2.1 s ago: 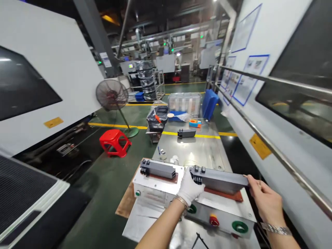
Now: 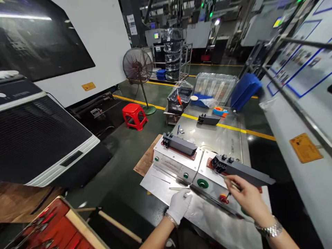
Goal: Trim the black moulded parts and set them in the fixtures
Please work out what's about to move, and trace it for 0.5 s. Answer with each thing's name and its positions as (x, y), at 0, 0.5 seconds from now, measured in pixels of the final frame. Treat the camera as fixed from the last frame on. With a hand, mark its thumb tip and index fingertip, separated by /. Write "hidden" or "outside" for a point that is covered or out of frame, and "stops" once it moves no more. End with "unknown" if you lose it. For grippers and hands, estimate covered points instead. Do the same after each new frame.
slim metal trimming tool: (230, 181) (229, 158)
left hand: (189, 197)/(190, 192) (229, 178)/(219, 158)
right hand: (221, 184)/(219, 181) (225, 159)/(229, 160)

